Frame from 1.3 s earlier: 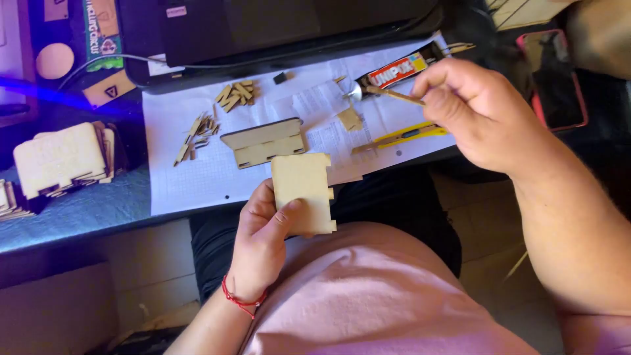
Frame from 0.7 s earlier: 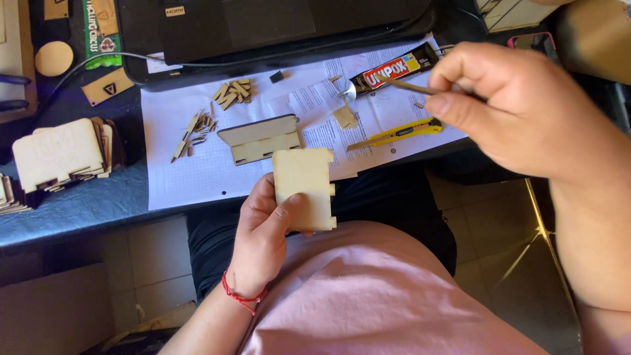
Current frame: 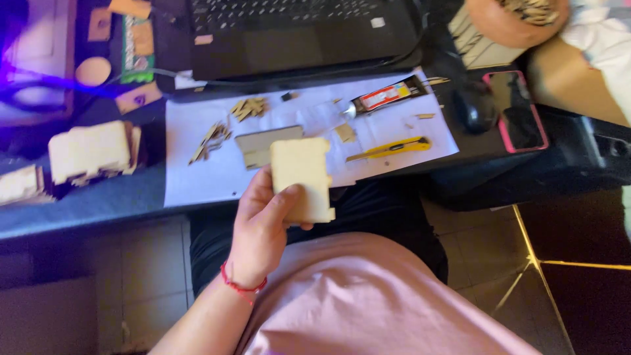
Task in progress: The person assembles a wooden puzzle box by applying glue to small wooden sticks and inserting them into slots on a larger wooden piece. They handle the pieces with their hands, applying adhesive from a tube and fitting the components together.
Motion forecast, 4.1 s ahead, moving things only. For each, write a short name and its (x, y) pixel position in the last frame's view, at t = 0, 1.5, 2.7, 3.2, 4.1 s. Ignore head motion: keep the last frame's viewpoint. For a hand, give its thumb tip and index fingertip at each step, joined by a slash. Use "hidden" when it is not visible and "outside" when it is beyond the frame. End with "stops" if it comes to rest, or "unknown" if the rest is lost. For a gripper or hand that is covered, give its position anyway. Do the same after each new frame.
tabbed wooden plaque with QR code and number 22: (302, 180) (312, 177) (312, 173) (313, 172) (310, 157)
thin wooden glue applicator stick: hidden (366, 140) (367, 168) (367, 171) (364, 182)
left hand: (294, 189)/(300, 172) (305, 186)/(306, 169) (305, 180)/(308, 166) (307, 180)/(309, 167) (306, 168)/(305, 157)
right hand: (533, 77)/(508, 63) (379, 137)/(371, 134) (371, 165)/(367, 160) (376, 165)/(374, 161) (369, 177)/(369, 175)

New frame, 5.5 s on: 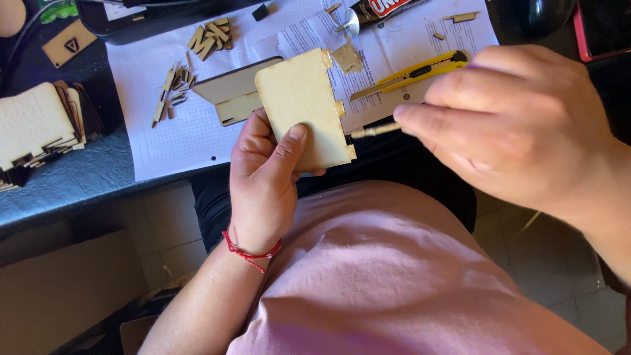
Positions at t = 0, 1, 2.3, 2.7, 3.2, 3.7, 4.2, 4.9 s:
tabbed wooden plaque with QR code and number 22: (305, 111) (314, 129) (329, 159) (324, 158) (328, 163) (329, 164) (336, 168) (337, 166)
thin wooden glue applicator stick: (387, 128) (364, 161) (369, 199) (368, 180) (372, 153) (370, 154) (384, 155) (393, 129)
left hand: (298, 131)/(296, 120) (310, 146)/(321, 122) (326, 165)/(347, 137) (322, 162)/(341, 136) (326, 166)/(346, 141) (327, 167)/(346, 145) (333, 172)/(348, 152) (332, 170)/(347, 151)
right hand: (408, 102)/(407, 120) (373, 153)/(365, 143) (392, 190)/(389, 183) (390, 171)/(385, 163) (395, 148)/(398, 134) (389, 148)/(392, 138) (403, 141)/(414, 148) (420, 113)/(426, 137)

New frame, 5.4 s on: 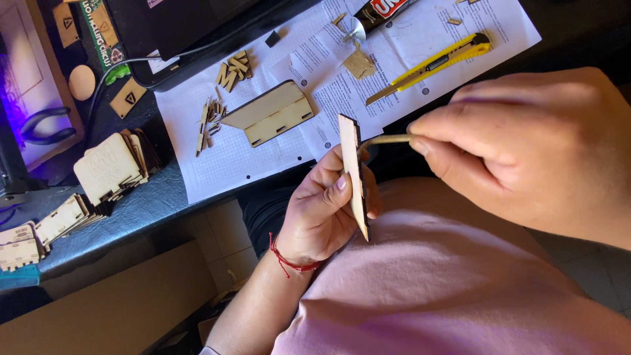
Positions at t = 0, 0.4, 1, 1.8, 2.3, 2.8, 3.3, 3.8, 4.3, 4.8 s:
tabbed wooden plaque with QR code and number 22: (354, 177) (357, 177) (357, 177) (353, 179) (353, 188) (356, 191) (354, 190) (364, 192) (360, 192) (361, 188)
thin wooden glue applicator stick: (394, 139) (396, 144) (402, 145) (386, 160) (391, 158) (397, 153) (397, 179) (383, 182) (398, 177) (382, 180)
left hand: (349, 179)/(367, 158) (351, 180)/(364, 160) (352, 182)/(362, 161) (349, 183)/(366, 158) (350, 189)/(378, 161) (352, 194)/(387, 180) (350, 192)/(380, 181) (359, 197)/(386, 187) (357, 194)/(386, 184) (357, 193)/(385, 180)
right hand: (415, 122)/(420, 139) (416, 126)/(424, 142) (424, 123)/(442, 148) (405, 159)/(405, 143) (419, 148)/(415, 143) (425, 147)/(420, 139) (429, 176)/(424, 161) (411, 173)/(414, 176) (419, 167)/(424, 172) (410, 183)/(407, 168)

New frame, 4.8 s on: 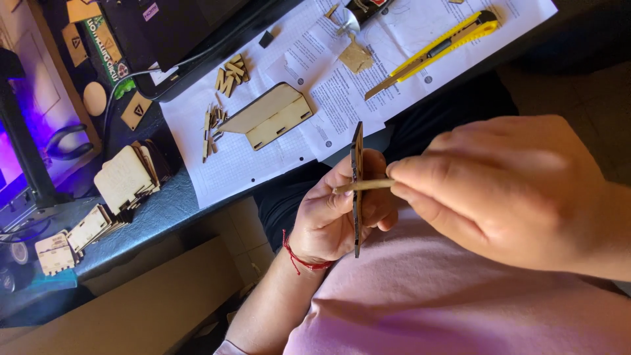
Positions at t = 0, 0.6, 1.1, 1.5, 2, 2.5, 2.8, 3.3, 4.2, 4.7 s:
tabbed wooden plaque with QR code and number 22: (357, 189) (355, 190) (358, 189) (358, 187) (358, 187) (356, 188) (358, 189) (359, 189) (334, 192) (295, 185)
thin wooden glue applicator stick: (372, 184) (390, 174) (390, 186) (363, 193) (367, 191) (380, 201) (387, 196) (393, 200) (485, 101) (491, 92)
left hand: (351, 196)/(383, 179) (352, 190)/(384, 169) (356, 190)/(383, 170) (354, 189)/(379, 162) (353, 187)/(377, 161) (351, 189)/(372, 163) (353, 188)/(377, 162) (354, 188)/(376, 161) (323, 196)/(370, 169) (281, 182)/(273, 195)
right hand: (401, 187)/(398, 170) (412, 162)/(417, 165) (422, 177)/(429, 184) (424, 193)/(373, 184) (428, 181)/(380, 175) (429, 190)/(395, 177) (420, 180)/(398, 179) (426, 174)/(395, 183) (515, 97)/(487, 85) (477, 110)/(446, 107)

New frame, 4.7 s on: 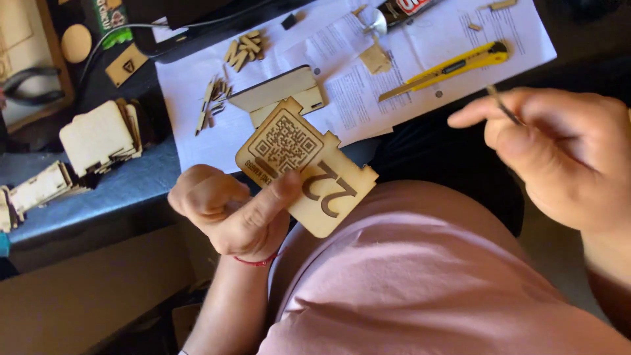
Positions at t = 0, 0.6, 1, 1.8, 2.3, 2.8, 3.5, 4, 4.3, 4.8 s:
tabbed wooden plaque with QR code and number 22: (307, 168) (252, 181) (251, 184) (252, 188) (255, 188) (255, 188) (272, 188) (281, 187) (278, 186) (285, 186)
thin wooden glue applicator stick: (507, 108) (408, 49) (396, 41) (387, 53) (396, 44) (383, 52) (393, 40) outside outside (371, 147)
left hand: (290, 164)/(285, 174) (227, 222)/(232, 189) (234, 203)/(236, 186) (233, 203)/(238, 190) (237, 202)/(243, 189) (236, 203)/(243, 190) (256, 199)/(262, 185) (261, 194)/(267, 176) (258, 193)/(264, 177) (257, 190)/(258, 177)
right hand: (494, 122)/(460, 118) (430, 52)/(417, 47) (418, 47)/(404, 39) (411, 53)/(393, 46) (417, 45)/(402, 41) (409, 50)/(391, 45) (402, 53)/(390, 42) (424, 19)/(411, 4) outside (402, 137)/(390, 133)

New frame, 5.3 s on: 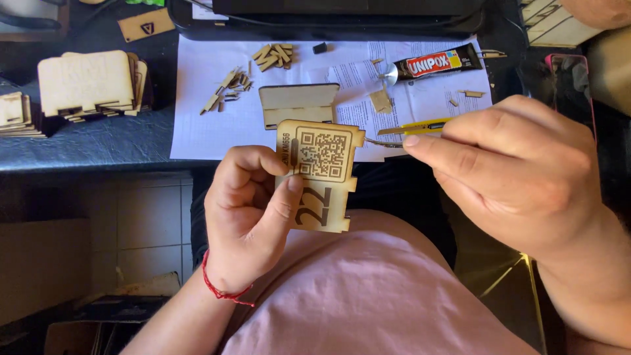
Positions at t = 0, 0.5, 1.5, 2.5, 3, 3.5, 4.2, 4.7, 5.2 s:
tabbed wooden plaque with QR code and number 22: (317, 176) (320, 175) (328, 182) (329, 180) (333, 185) (334, 184) (334, 185) (333, 183) (331, 197)
thin wooden glue applicator stick: (393, 145) (388, 148) (403, 139) (406, 154) (410, 137) (418, 155) (412, 155) stops
left hand: (294, 179)/(280, 181) (299, 184)/(284, 178) (307, 183)/(289, 171) (309, 188)/(294, 171) (310, 187)/(294, 168) (314, 188)/(298, 171) (314, 188)/(299, 171) (312, 188)/(296, 171) (306, 195)/(287, 172)
right hand: (428, 127)/(415, 145) (411, 139)/(411, 151) (447, 120)/(428, 132) (440, 141)/(420, 145) (442, 122)/(431, 129) (457, 144)/(440, 141) (446, 143)/(434, 142) (438, 140)/(431, 142) (432, 156)/(421, 144)

